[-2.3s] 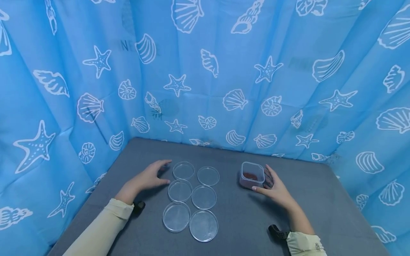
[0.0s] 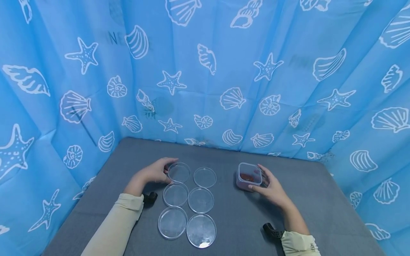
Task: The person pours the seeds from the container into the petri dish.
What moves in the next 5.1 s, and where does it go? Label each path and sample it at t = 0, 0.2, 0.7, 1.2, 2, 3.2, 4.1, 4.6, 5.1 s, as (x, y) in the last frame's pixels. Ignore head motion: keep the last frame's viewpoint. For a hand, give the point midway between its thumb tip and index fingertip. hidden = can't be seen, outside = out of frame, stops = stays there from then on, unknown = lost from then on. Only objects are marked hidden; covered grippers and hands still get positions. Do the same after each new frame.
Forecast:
square clear plastic seed container: (249, 176) (249, 177) (247, 176) (227, 165) (197, 157) (189, 158) (189, 158) (193, 157) (221, 158)
right hand: (258, 175) (259, 175) (256, 174) (236, 164) (203, 157) (193, 156) (193, 156) (202, 155) (230, 156)

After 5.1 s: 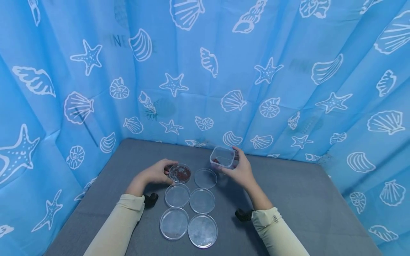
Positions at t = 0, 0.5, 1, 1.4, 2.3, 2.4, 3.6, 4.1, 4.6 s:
square clear plastic seed container: (222, 159) (246, 170) (256, 174) stops
right hand: (231, 157) (255, 168) (265, 172) (264, 171) (225, 175) (222, 177) (215, 180) stops

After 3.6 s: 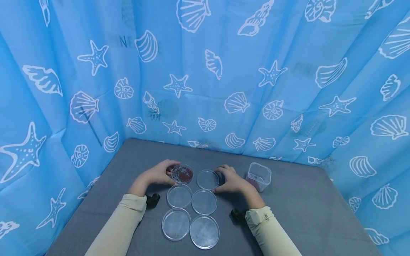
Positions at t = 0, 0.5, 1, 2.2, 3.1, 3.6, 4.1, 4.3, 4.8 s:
clear petri dish lid: (208, 180) (208, 180) (209, 180) (211, 170) (185, 172) stops
right hand: (217, 181) (215, 180) (216, 180) (210, 170) (194, 175) (191, 175) (193, 175) (193, 176) (201, 177)

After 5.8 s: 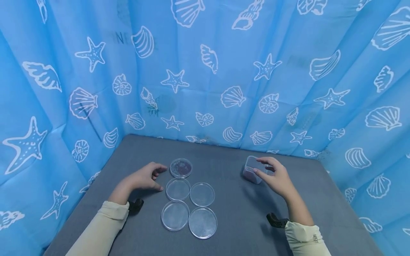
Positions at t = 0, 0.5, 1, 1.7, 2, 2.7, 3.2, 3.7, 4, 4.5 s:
square clear plastic seed container: (254, 169) (254, 169) (254, 169) (255, 169) (255, 169) (228, 165) (203, 167) (194, 173) (192, 174) (189, 175)
left hand: (169, 179) (170, 189) (177, 188) stops
right hand: (259, 164) (267, 166) (265, 166) (264, 168) (264, 168) (237, 165) (212, 166) (201, 172) (198, 174) (194, 175)

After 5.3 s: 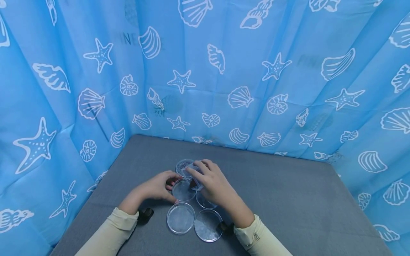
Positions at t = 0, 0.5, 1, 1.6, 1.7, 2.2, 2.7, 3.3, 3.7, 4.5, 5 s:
square clear plastic seed container: (193, 177) (193, 177) (193, 176) (193, 176) (195, 176) (211, 167) (237, 165) stops
right hand: (197, 177) (196, 177) (196, 177) (197, 176) (198, 175) (219, 167) (245, 164) (248, 167) (245, 168) (242, 163) (221, 190)

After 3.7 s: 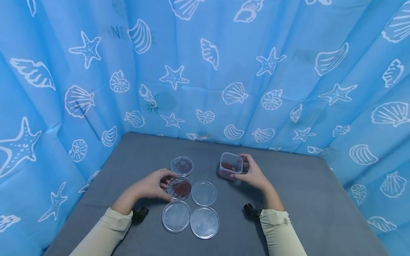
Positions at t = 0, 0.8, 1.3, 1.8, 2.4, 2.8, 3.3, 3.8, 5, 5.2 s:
clear petri dish lid: (204, 193) (204, 193) (204, 193) (204, 193) (206, 192) (213, 181) (211, 178) (213, 176) (179, 186) (178, 186)
right hand: (240, 165) (237, 160) (216, 188) (215, 194) (214, 192) (220, 181) (216, 177) (209, 177) (190, 188) (187, 189)

